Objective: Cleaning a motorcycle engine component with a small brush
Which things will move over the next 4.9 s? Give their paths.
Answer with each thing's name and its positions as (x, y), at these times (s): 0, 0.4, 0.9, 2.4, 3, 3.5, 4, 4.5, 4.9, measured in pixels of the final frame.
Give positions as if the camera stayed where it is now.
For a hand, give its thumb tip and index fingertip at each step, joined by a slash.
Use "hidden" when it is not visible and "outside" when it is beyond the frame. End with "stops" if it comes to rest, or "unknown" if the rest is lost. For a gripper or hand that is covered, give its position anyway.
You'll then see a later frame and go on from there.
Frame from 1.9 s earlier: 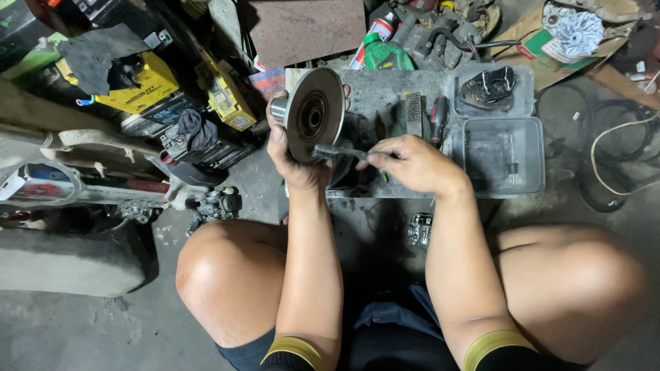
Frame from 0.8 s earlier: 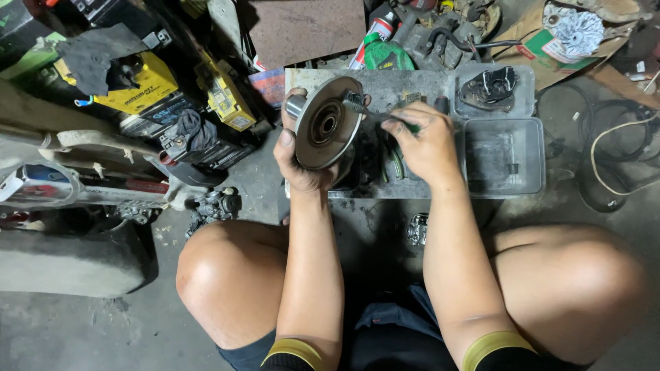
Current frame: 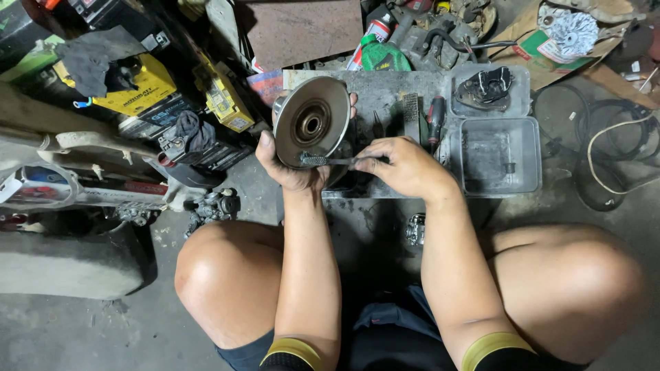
round metal pulley with shaft: (311, 123) (310, 121) (319, 119) (314, 118) (316, 119) (319, 120) (328, 119) (335, 119) (341, 120)
small green-handled brush: (343, 161) (350, 158) (355, 157) (367, 134) (354, 137) (358, 138) (369, 130) (372, 140) (384, 129)
left hand: (264, 134)/(279, 91) (271, 136)/(280, 95) (283, 133)/(282, 88) (271, 124)/(293, 85) (271, 121)/(300, 83) (275, 120)/(300, 83) (278, 118)/(317, 84) (284, 114)/(328, 84) (289, 114)/(328, 88)
right hand: (362, 164)/(361, 170) (367, 164)/(366, 170) (368, 165)/(366, 167) (379, 140)/(375, 142) (365, 145)/(364, 146) (373, 145)/(371, 147) (385, 139)/(383, 138) (388, 147)/(386, 146) (402, 140)/(401, 138)

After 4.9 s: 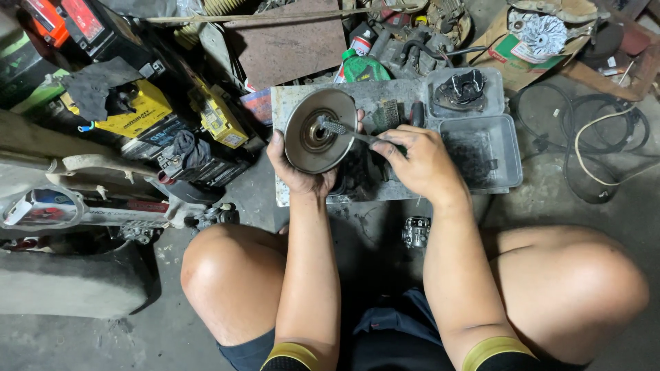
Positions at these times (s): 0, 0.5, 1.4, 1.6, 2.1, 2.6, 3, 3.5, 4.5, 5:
small green-handled brush: (362, 137) (367, 147) (369, 139) (360, 155) (367, 136) (370, 150) (372, 148) (368, 146) (356, 164) (356, 160)
left hand: (271, 128)/(307, 102) (271, 129)/(304, 99) (269, 127)/(295, 100) (267, 132)/(295, 104) (265, 135)/(296, 110) (266, 121)/(310, 102) (266, 123)/(310, 99) (270, 124)/(309, 100) (263, 125)/(300, 99) (260, 130)/(294, 99)
right hand: (380, 145)/(379, 144) (383, 153)/(382, 153) (389, 145)/(386, 144) (379, 159)/(376, 159) (386, 143)/(384, 142) (382, 152)/(381, 154) (384, 153)/(382, 154) (382, 150)/(382, 146) (373, 171)/(371, 171) (375, 167)/(373, 170)

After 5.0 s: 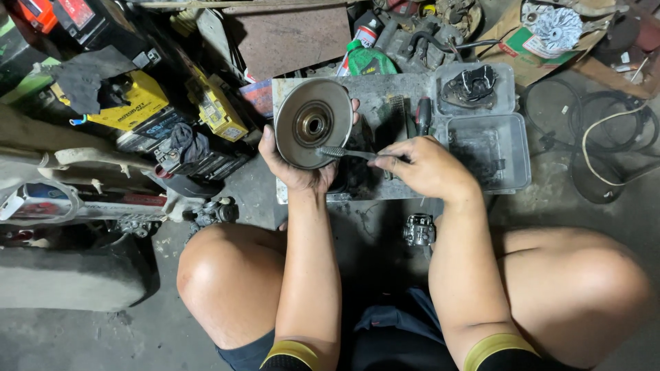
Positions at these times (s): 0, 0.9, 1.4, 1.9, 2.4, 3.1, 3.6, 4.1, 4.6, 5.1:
round metal pulley with shaft: (313, 124) (313, 129) (306, 134) (304, 137) (313, 136) (327, 128) (343, 129) (337, 127) (340, 130) (319, 129)
small green-handled brush: (363, 155) (373, 135) (350, 160) (356, 159) (363, 161) (380, 126) (375, 152) (382, 125) (358, 151) (365, 109)
left hand: (264, 123)/(300, 90) (289, 145)/(280, 102) (276, 153)/(272, 103) (267, 146)/(281, 88) (280, 142)/(291, 102) (281, 117)/(314, 103) (300, 115)/(332, 98) (295, 121)/(320, 111) (299, 114)/(329, 107) (275, 119)/(310, 103)
right hand: (383, 163)/(380, 166) (382, 139)/(381, 133) (363, 162)/(358, 159) (371, 160)/(369, 154) (381, 161)/(380, 160) (396, 136)/(394, 134) (395, 155)/(389, 153) (401, 138)/(398, 135) (378, 151)/(376, 151) (376, 120)/(380, 127)

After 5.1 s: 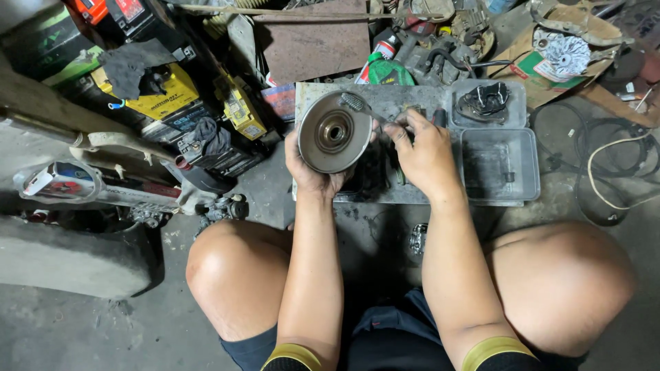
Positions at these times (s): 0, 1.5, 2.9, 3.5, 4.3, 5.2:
round metal pulley with shaft: (334, 132) (310, 130) (325, 131) (308, 132) (329, 122) (330, 123)
small green-handled brush: (377, 116) (356, 155) (355, 155) (347, 165) (358, 154) (373, 138)
left hand: (295, 119)/(327, 107) (263, 126)/(295, 104) (281, 134)/(298, 102) (269, 141)/(285, 108) (282, 119)/(309, 101) (278, 110)/(319, 95)
right hand: (387, 127)/(391, 134) (364, 156)/(374, 161) (368, 159)/(373, 167) (356, 170)/(358, 180) (368, 160)/(366, 165) (385, 146)/(382, 147)

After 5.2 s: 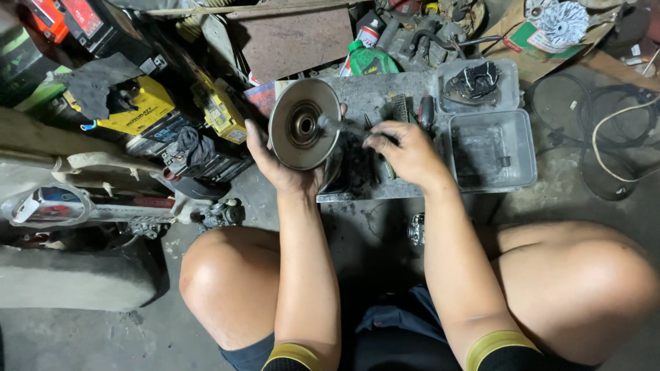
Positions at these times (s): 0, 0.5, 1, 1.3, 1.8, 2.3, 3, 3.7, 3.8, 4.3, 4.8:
round metal pulley with shaft: (304, 124) (315, 134) (297, 131) (304, 132) (301, 133) (306, 134) (317, 143) (318, 142) (319, 142) (297, 136) (299, 138)
small green-handled brush: (359, 132) (365, 115) (345, 150) (356, 138) (350, 149) (350, 157) (357, 161) (359, 163) (355, 168) (370, 137) (364, 147)
left hand: (246, 117)/(289, 95) (270, 120)/(302, 106) (250, 124)/(279, 101) (259, 128)/(281, 106) (262, 132)/(278, 101) (265, 132)/(284, 103) (286, 137)/(305, 107) (290, 141)/(303, 103) (290, 143)/(301, 102) (270, 148)/(275, 103) (267, 155)/(275, 107)
right hand: (371, 139)/(369, 140) (373, 118)/(378, 115) (356, 153)/(353, 156) (367, 146)/(365, 146) (359, 152)/(359, 154) (363, 156)/(364, 157) (370, 160)/(371, 158) (378, 165)/(377, 163) (372, 168)/(371, 168) (384, 138)/(386, 136) (372, 149)/(374, 151)

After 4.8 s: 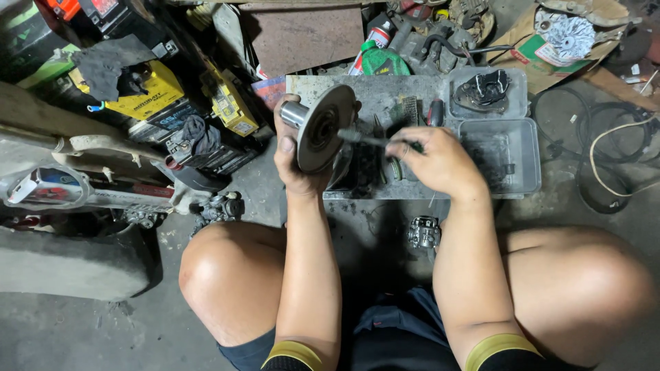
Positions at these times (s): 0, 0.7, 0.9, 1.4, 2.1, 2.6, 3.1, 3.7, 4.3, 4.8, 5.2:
small green-handled brush: (381, 142) (364, 165) (363, 160) (369, 160) (386, 130) (379, 145) (366, 164) (371, 152) (383, 142) (378, 163) (376, 157)
left hand: (289, 143)/(298, 95) (268, 137)/(298, 87) (275, 140)/(292, 90) (280, 144)/(286, 92) (277, 133)/(289, 99) (270, 116)/(306, 82) (265, 126)/(297, 86) (258, 132)/(288, 97) (262, 133)/(289, 91) (270, 137)/(282, 92) (266, 138)/(287, 92)
right hand: (390, 145)/(390, 147) (377, 167)/(378, 168) (374, 161)/(374, 165) (384, 163)/(385, 167) (400, 137)/(404, 132) (393, 146)/(392, 148) (381, 165)/(383, 166) (384, 157)/(388, 157) (397, 145)/(399, 151) (395, 163)/(400, 166) (394, 161)/(395, 162)

